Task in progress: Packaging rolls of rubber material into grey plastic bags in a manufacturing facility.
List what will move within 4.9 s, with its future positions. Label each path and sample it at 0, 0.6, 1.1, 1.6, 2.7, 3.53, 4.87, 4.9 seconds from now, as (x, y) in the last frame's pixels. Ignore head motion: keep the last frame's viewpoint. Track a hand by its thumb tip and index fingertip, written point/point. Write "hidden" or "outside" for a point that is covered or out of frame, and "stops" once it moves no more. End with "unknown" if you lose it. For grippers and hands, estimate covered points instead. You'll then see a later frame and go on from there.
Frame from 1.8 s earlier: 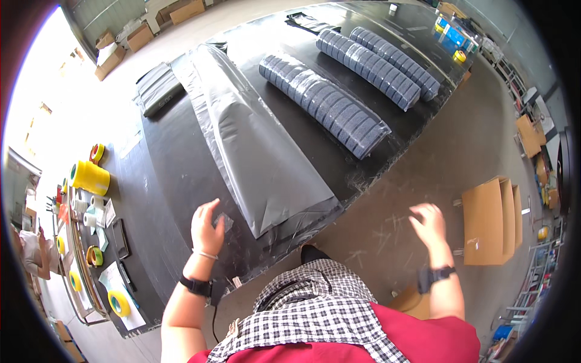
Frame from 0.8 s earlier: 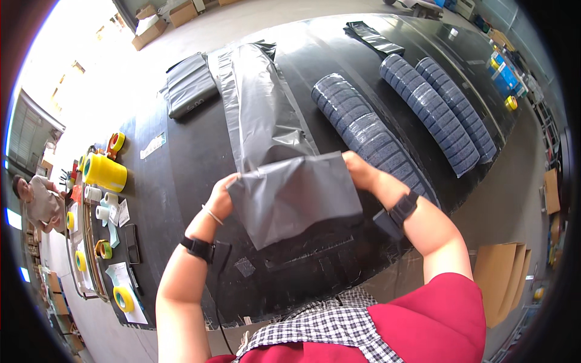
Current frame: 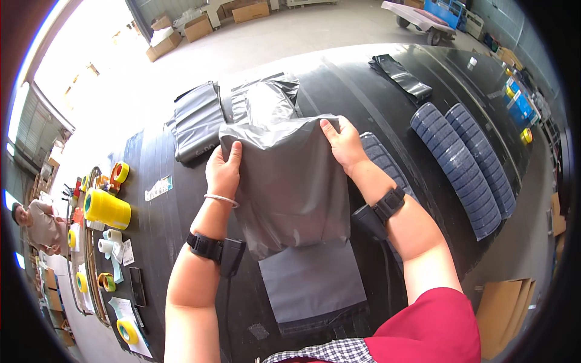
grey plastic mailing bag: (283, 168) (281, 167) (286, 161) (221, 272) (221, 311) (191, 300) stops
grey plastic mailing bag: (310, 277) (310, 277) (310, 277) (310, 277) (310, 277) (310, 277) (315, 196) (307, 198)
film-wrapped dark rubber roll: (386, 168) (386, 168) (386, 168) (386, 168) (386, 168) (386, 168) (359, 310) (351, 310)
left hand: (240, 143)/(243, 146) (231, 146)/(228, 149) (268, 143)/(274, 158) (201, 285)/(203, 274) outside (184, 305)/(165, 288) (316, 261)/(314, 258) (315, 259)/(311, 257)
right hand: (321, 120)/(322, 124) (313, 121)/(319, 121) (295, 132)/(300, 140) (233, 280)/(249, 255) outside (195, 316)/(208, 285) outside/(399, 337) outside/(393, 338)

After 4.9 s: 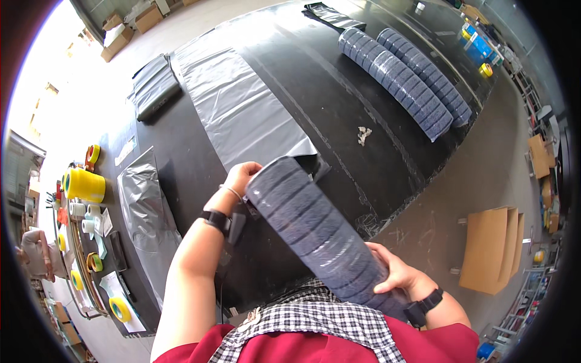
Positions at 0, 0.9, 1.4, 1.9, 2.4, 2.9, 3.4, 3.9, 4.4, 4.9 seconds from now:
grey plastic mailing bag: (245, 113) (242, 119) (246, 118) (275, 163) (280, 159) (274, 146) (269, 144) (264, 146) (272, 155) (277, 159)
film-wrapped dark rubber roll: (322, 236) (296, 231) (291, 229) (314, 257) (321, 242) hidden hidden hidden hidden hidden
left hand: (265, 173)/(262, 174) (245, 189)/(244, 183) (252, 206)/(255, 208) (290, 258)/(287, 251) (299, 261)/(304, 262) (312, 277)/(309, 278) (260, 237)/(263, 231) (238, 178)/(239, 182) (287, 270)/(285, 271) (291, 279)/(288, 271)
right hand: (374, 291)/(361, 245) (306, 234)/(313, 204) (310, 183)/(314, 183) (354, 232)/(360, 230) (320, 275)/(320, 263) (278, 214)/(275, 208) (303, 252)/(296, 247) (332, 198)/(337, 193) (340, 253)/(341, 248) (289, 274)/(286, 270)

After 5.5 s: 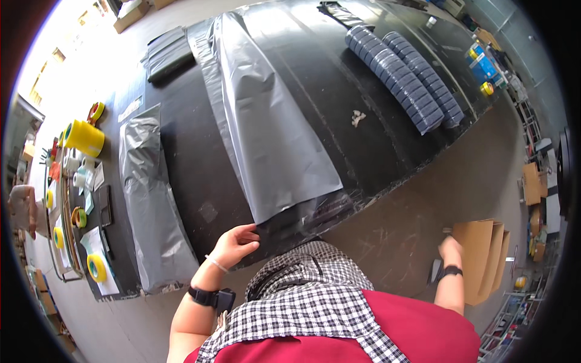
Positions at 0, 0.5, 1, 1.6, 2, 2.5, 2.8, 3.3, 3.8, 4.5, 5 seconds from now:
grey plastic mailing bag: (268, 127) (283, 135) (281, 135) (268, 109) (267, 108) (266, 111) (266, 100) (259, 92) (256, 79) (249, 64) (244, 50)
left hand: (259, 241)/(257, 227) (272, 247)/(269, 241) (261, 245)/(258, 235) (234, 140)/(236, 132) (224, 132)/(227, 130) (217, 128)/(219, 131) (224, 129)/(227, 117) (233, 123)/(237, 116) (222, 93)/(226, 82) (214, 73)/(205, 66) (201, 27)/(204, 31)
right hand: (436, 237)/(437, 237) (313, 233)/(326, 227) (423, 260)/(427, 254) (306, 124)/(304, 116) (296, 106)/(296, 104) (300, 104)/(299, 109) (307, 105)/(304, 96) (295, 107)/(278, 103) (285, 76)/(278, 82) (289, 63)/(279, 63) (262, 5)/(266, 6)

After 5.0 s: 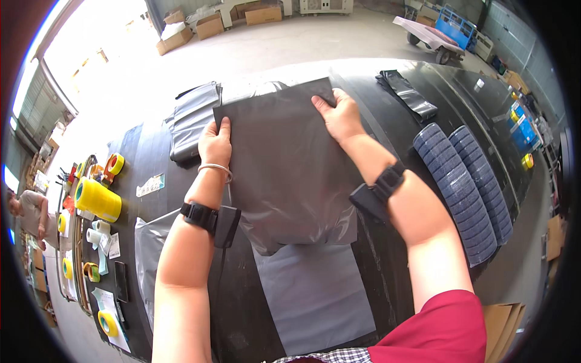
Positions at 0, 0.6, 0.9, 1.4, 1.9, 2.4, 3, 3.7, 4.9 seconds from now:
grey plastic mailing bag: (286, 168) (287, 171) (289, 167) (250, 249) (226, 306) (222, 309) (220, 319) (218, 313) (218, 313)
grey plastic mailing bag: (313, 290) (313, 290) (313, 290) (313, 290) (313, 290) (313, 290) (313, 290) (313, 290) (371, 194)
film-wrapped dark rubber roll: (460, 191) (460, 191) (460, 191) (460, 191) (460, 191) (460, 191) (460, 191) (460, 191) (456, 206)
left hand: (227, 118)/(231, 123) (245, 144)/(246, 155) (261, 145)/(258, 155) (223, 258)/(226, 244) (198, 318)/(192, 306) (216, 362)/(194, 350) outside/(256, 357) (306, 332)/(304, 300) (406, 270)/(405, 254)
right hand: (314, 99)/(319, 98) (312, 125)/(319, 127) (308, 129)/(313, 133) (270, 250)/(281, 223) (240, 307)/(258, 287) (272, 337)/(278, 320) (187, 260)/(178, 235) (345, 324)/(340, 304) (469, 245)/(481, 208)

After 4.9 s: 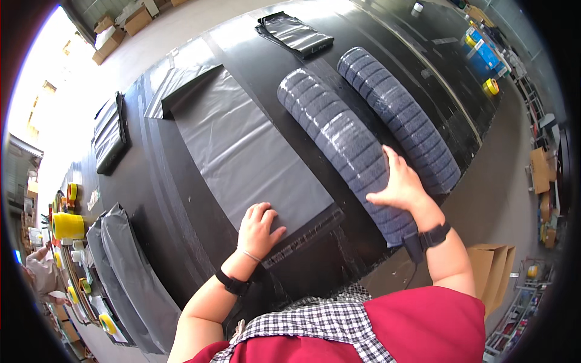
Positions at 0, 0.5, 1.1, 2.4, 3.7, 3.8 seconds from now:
grey plastic mailing bag: (245, 154) (251, 147) (229, 145) (203, 137) (265, 191) (268, 190)
film-wrapped dark rubber roll: (350, 150) (379, 233) (329, 272) (270, 248) (325, 282) (325, 282)
left hand: (286, 234)/(278, 216) (285, 230)/(282, 228) (263, 221)/(265, 220) (217, 220)/(215, 214) (291, 290)/(290, 287) (292, 291)/(292, 287)
right hand: (374, 199)/(390, 148) (410, 290)/(406, 248) (401, 312)/(381, 276) (289, 254)/(303, 213) (337, 311)/(335, 300) (332, 311)/(329, 298)

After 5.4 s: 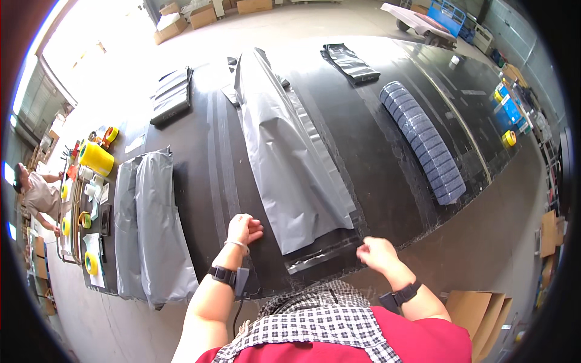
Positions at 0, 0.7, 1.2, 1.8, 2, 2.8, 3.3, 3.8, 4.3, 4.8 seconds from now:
grey plastic mailing bag: (286, 159) (293, 164) (295, 168) (284, 158) (283, 155) (273, 115) (255, 105) (276, 131) (275, 136) (276, 142)
left hand: (249, 212)/(252, 219) (285, 269)/(284, 267) (274, 273)/(275, 262) (250, 176)/(255, 164) (243, 172)/(246, 169) (229, 110)/(232, 108) (260, 147)/(244, 133) (230, 192)/(227, 184) (224, 97)/(228, 98) (235, 106)/(238, 114)
right hand: (358, 253)/(362, 252) (288, 265)/(286, 257) (451, 292)/(459, 285) (317, 151)/(314, 147) (322, 150)/(320, 149) (299, 95)/(295, 93) (303, 92)/(303, 89) (331, 170)/(328, 164) (304, 83)/(306, 85) (298, 89)/(302, 95)

